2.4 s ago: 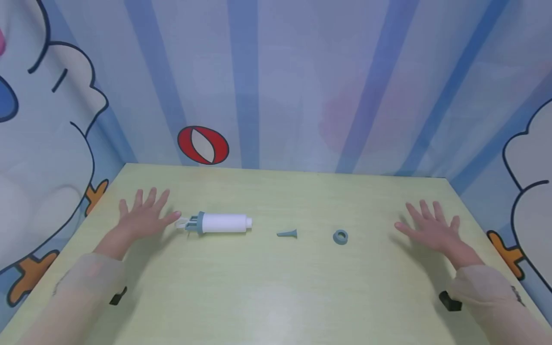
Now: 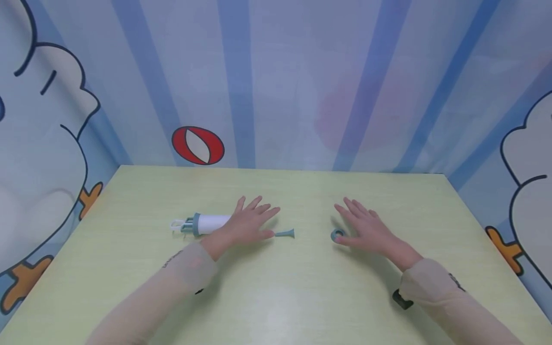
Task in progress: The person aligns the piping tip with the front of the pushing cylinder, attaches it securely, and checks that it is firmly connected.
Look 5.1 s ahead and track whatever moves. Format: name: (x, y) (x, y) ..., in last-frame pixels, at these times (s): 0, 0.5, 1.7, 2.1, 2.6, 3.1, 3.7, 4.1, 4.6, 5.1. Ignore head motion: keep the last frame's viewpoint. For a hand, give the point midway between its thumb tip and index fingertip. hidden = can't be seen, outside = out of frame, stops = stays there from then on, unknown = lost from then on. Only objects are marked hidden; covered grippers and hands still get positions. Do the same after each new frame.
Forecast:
narrow teal piping tip: (285, 234) (285, 234) hidden (291, 245) (297, 228) (299, 213) (303, 212) (305, 215) (313, 220) (317, 225)
teal coupler ring: (337, 235) (337, 235) (338, 234) (337, 233) (334, 226) (327, 220) (317, 216) (312, 217) (308, 219) (306, 223)
left hand: (276, 217) (287, 222) (293, 232) (294, 232) (294, 219) (290, 210) (294, 212) (299, 216) (303, 220) (302, 223)
right hand: (330, 218) (329, 222) (328, 230) (328, 229) (329, 222) (321, 217) (312, 214) (307, 214) (304, 216) (300, 219)

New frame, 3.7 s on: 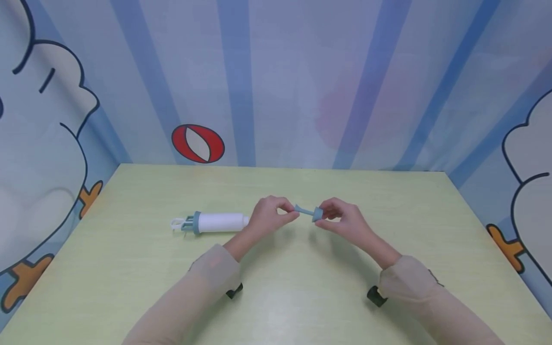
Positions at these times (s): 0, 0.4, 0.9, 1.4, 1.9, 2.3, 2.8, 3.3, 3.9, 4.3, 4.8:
white pushing cylinder with plunger: (216, 222) (216, 222) (216, 222) (216, 222) (216, 222) (216, 222) (216, 222) (221, 222) (229, 221) (243, 223) (257, 225)
narrow teal piping tip: (304, 211) (306, 213) (314, 219) (318, 223) (316, 223) (318, 224) (321, 224) (323, 224) (323, 224) (317, 224) (307, 222)
teal coupler ring: (317, 215) (312, 215) (309, 218) (306, 221) (305, 223) (307, 224) (310, 225) (312, 225) (311, 224) (306, 224) (296, 224)
left hand: (295, 211) (300, 214) (303, 218) (302, 221) (299, 222) (289, 220) (264, 214) (241, 218) (245, 219) (257, 219) (270, 223)
right hand: (313, 213) (308, 212) (305, 215) (301, 218) (300, 220) (303, 221) (305, 221) (307, 222) (308, 221) (302, 220) (292, 221)

